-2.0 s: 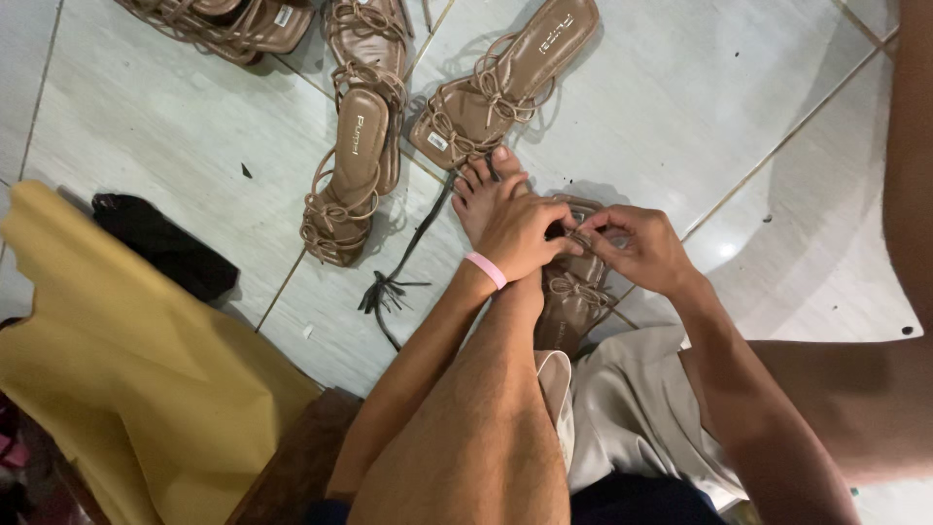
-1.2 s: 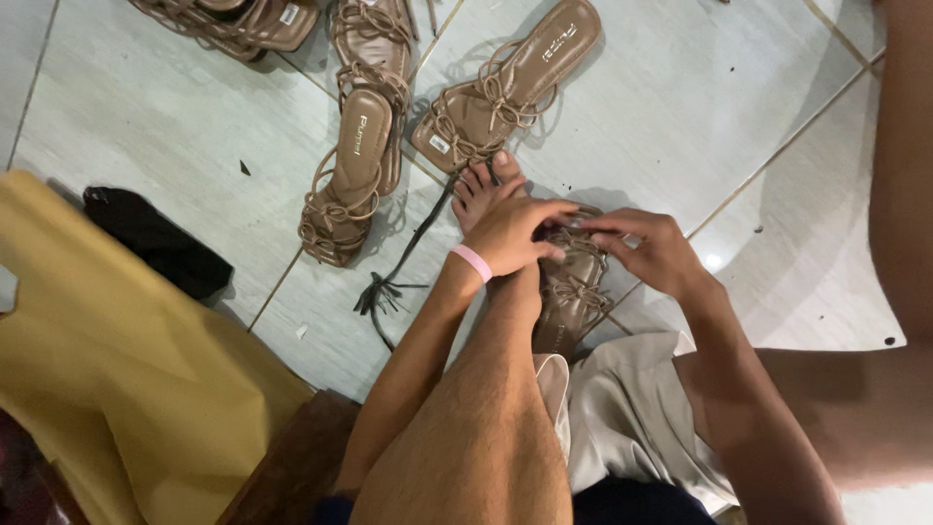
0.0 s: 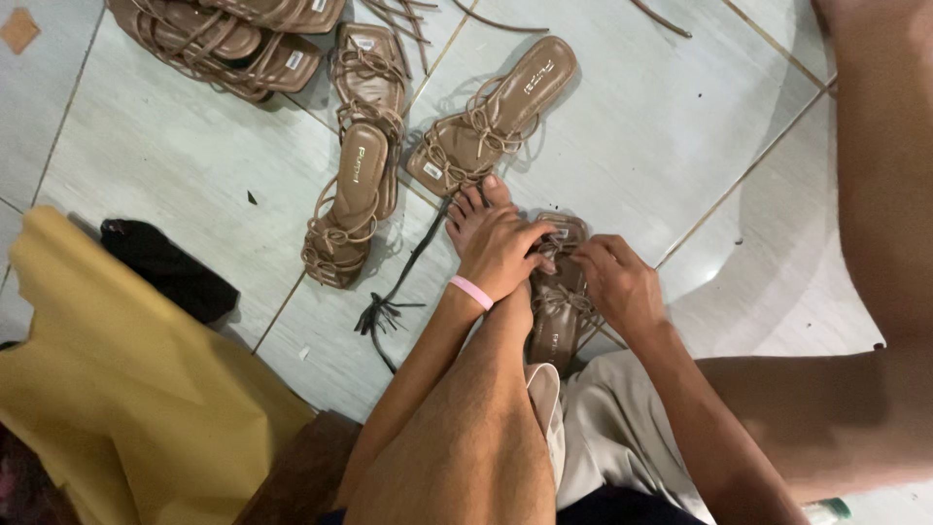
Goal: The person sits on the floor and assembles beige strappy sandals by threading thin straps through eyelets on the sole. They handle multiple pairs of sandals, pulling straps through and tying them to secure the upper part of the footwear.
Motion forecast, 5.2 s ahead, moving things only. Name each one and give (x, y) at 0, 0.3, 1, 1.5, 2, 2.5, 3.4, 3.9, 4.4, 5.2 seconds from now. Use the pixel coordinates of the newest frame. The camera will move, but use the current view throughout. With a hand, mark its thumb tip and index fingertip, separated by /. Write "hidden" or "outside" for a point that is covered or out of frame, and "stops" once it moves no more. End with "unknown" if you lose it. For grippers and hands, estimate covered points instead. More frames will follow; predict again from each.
left hand: (540, 259)/(549, 226) (543, 258)/(547, 226) (550, 251)/(556, 219) (555, 261)/(564, 228) (562, 258)/(572, 223) (563, 258)/(564, 224) (571, 248)/(573, 227) (555, 255)/(572, 215) (565, 256)/(573, 216) (561, 262)/(568, 203)
right hand: (582, 257)/(579, 249) (579, 252)/(581, 238) (582, 261)/(590, 251) (578, 261)/(578, 256) (581, 262)/(591, 253) (582, 255)/(591, 249) (585, 238)/(586, 238) (586, 255)/(592, 250) (606, 238)/(611, 225) (592, 232)/(600, 225)

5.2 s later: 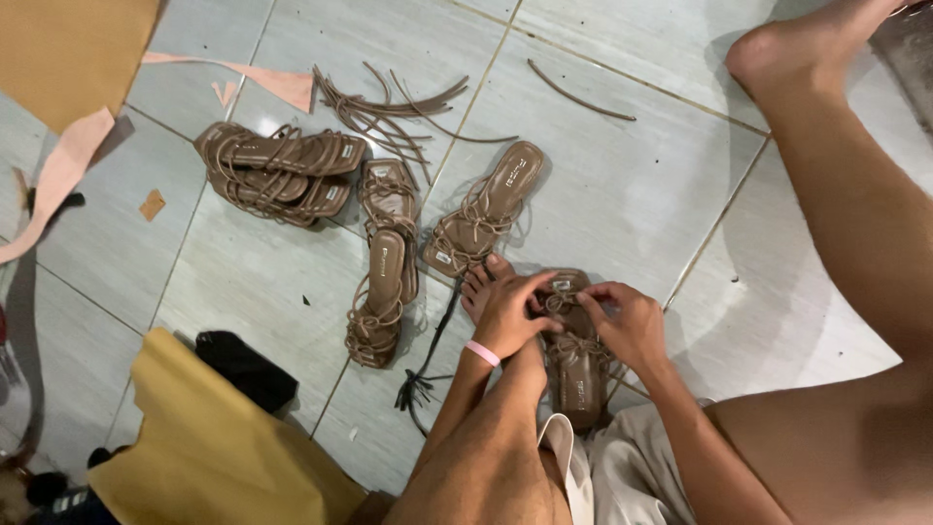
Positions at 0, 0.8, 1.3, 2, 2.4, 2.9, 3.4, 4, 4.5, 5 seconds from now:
beige strappy sandal: (574, 351) (595, 261) (640, 249) (617, 198) (507, 230) (473, 262) stops
beige strappy sandal: (483, 211) (472, 194) (505, 201) (543, 246) (445, 292) (458, 332) stops
beige strappy sandal: (311, 153) (311, 153) (311, 153) (311, 153) (311, 153) (311, 153) (310, 162) (286, 249) (285, 263) (71, 222)
beige strappy sandal: (251, 150) (251, 150) (251, 150) (251, 150) (251, 150) (251, 150) (243, 163) (325, 297) (306, 318) (132, 247)
beige strappy sandal: (309, 195) (309, 195) (309, 195) (309, 195) (309, 195) (309, 195) (315, 203) (299, 270) (314, 286) (286, 217)
beige strappy sandal: (258, 184) (258, 184) (258, 184) (258, 184) (258, 184) (258, 184) (241, 198) (326, 313) (316, 338) (301, 304)
left hand: (558, 327)/(554, 274) (482, 261)/(449, 249) (491, 245)/(482, 227) (548, 261)/(527, 244) (458, 301)/(425, 285) (387, 266)/(383, 282) (296, 147)/(257, 206) (308, 289)/(225, 280) (324, 266)/(242, 247) (158, 200)/(65, 229)
right hand: (583, 297)/(592, 290) (623, 277)/(627, 264) (653, 167)/(661, 160) (574, 183)/(585, 184) (491, 303)/(492, 283) (532, 221)/(504, 215) outside outside unknown

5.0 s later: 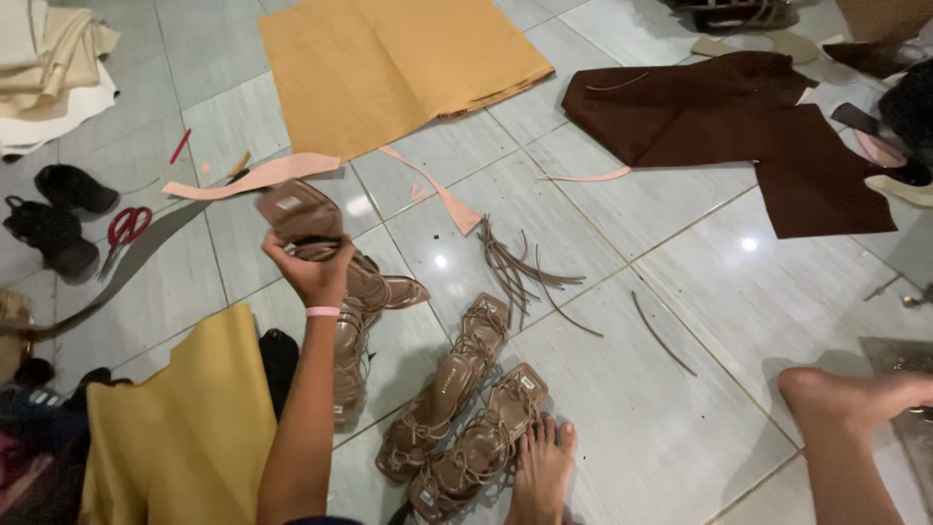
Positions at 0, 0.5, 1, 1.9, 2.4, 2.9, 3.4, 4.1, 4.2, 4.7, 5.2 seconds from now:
beige strappy sandal: (306, 222) (652, 438) (659, 454) (693, 495) (693, 495) (693, 495) (693, 495) (693, 495) (693, 495) (693, 495) (668, 449)
beige strappy sandal: (313, 255) (652, 514) outside (756, 481) stops
beige strappy sandal: (382, 292) (362, 312) stops
thin brown strap: (558, 309) (558, 309) (558, 309) (617, 334) (652, 478) (494, 297) hidden hidden hidden hidden hidden
left hand: (356, 240)/(291, 221) (675, 441)/(631, 395) (659, 464)/(621, 403) (635, 377)/(651, 378) (639, 457)/(641, 451) (529, 379)/(528, 372) (572, 399)/(570, 392) (747, 364)/(737, 356) (787, 346)/(774, 339) (784, 474)/(775, 462) (689, 477)/(682, 440)
right hand: (834, 420)/(808, 409) outside/(661, 513) outside outside outside/(700, 518) outside outside outside outside outside/(783, 508) outside

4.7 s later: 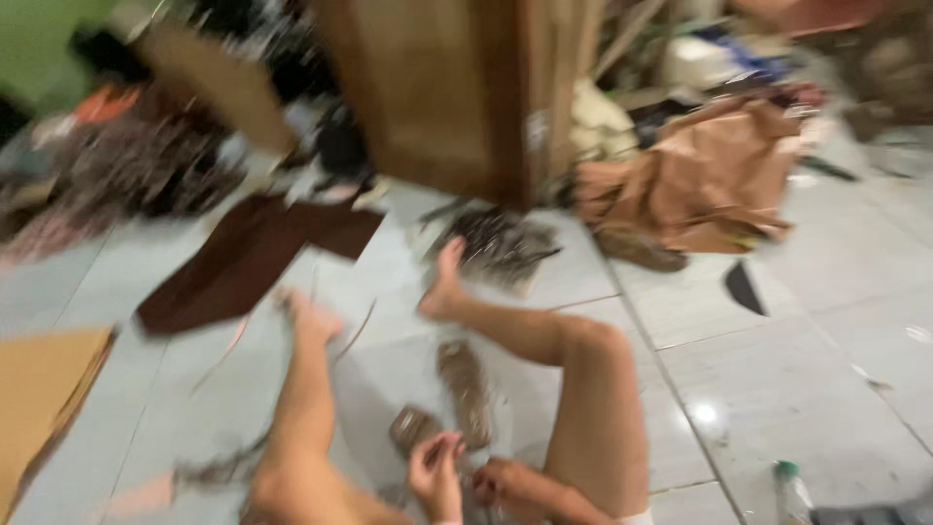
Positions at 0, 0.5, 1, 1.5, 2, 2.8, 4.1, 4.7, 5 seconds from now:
beige strappy sandal: (415, 436) (421, 471) (448, 510) (451, 523) (452, 517) outside outside outside outside
thin brown strap: hidden hidden (472, 469) (453, 505) (461, 499) (469, 478) outside outside outside
left hand: (442, 415)/(439, 413) (449, 468)/(427, 453) (451, 510)/(461, 500) outside/(433, 519) outside outside outside outside outside
right hand: (465, 443)/(460, 432) (496, 437)/(490, 440) (486, 440)/(484, 438) (458, 467)/(458, 465) (458, 480)/(459, 472) (451, 508)/(446, 503) outside outside outside

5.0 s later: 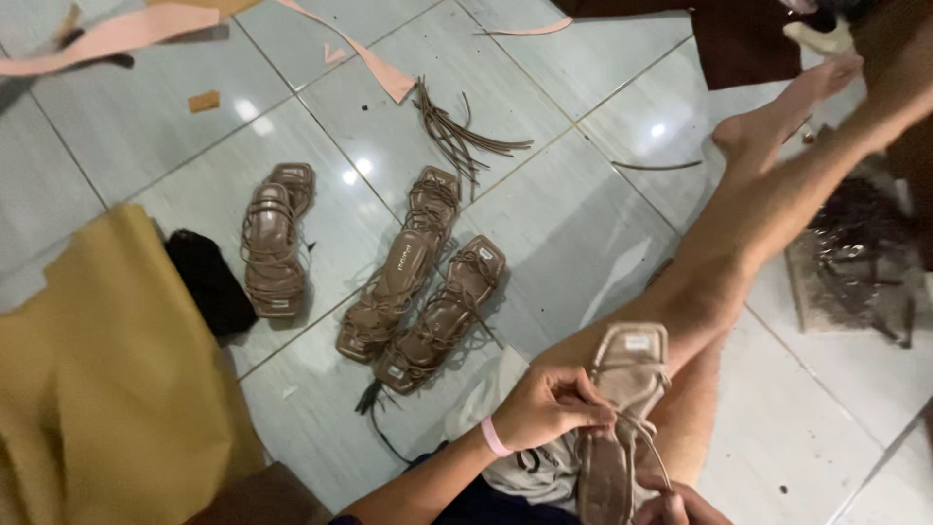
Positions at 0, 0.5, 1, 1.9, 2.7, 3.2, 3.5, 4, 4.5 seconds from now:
beige strappy sandal: (620, 430) (597, 423) (604, 422) (634, 426) stops
thin brown strap: (650, 446) (633, 431) (639, 435) (698, 426) (657, 416) (658, 413) (656, 411) (662, 441) (671, 484)
left hand: (607, 423)/(605, 417) (587, 401)/(588, 400) (614, 418)/(604, 408) (644, 414)/(644, 408) (642, 413)/(629, 406) (642, 413)/(638, 408) stops
right hand: (664, 489)/(640, 482) (617, 485)/(628, 477) (613, 462)/(620, 457) (734, 487)/(748, 478) (631, 453)/(640, 446) (635, 435)/(643, 433) (646, 445)/(660, 428) (691, 462)/(689, 460) outside

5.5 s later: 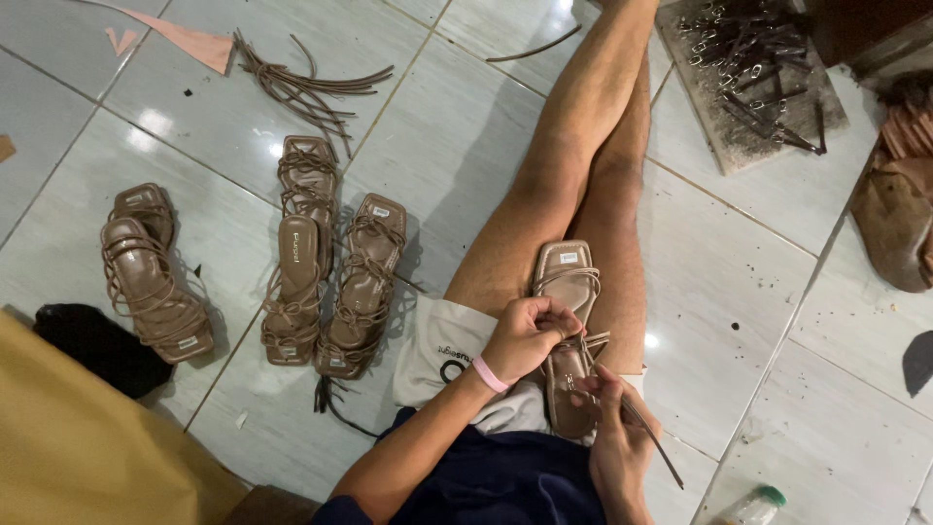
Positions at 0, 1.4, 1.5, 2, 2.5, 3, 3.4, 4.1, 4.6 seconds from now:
thin brown strap: (630, 408) (650, 391) (649, 386) (634, 395) (647, 359) (642, 340) (629, 347) (594, 351) (584, 344)
left hand: (576, 320)/(576, 323) (579, 345)/(588, 318) (577, 341)/(586, 315) (569, 337)/(581, 321) (575, 336)/(582, 318) (574, 341)/(577, 305) (572, 344)/(574, 317) (565, 333)/(572, 319) (569, 337)/(575, 319)
right hand: (613, 381)/(596, 367) (619, 371)/(605, 350) (612, 365)/(598, 344) (594, 370)/(583, 352) (606, 348)/(599, 330) (654, 343)/(687, 316) (645, 331)/(658, 313) (614, 347)/(608, 330) (604, 343)/(593, 326)

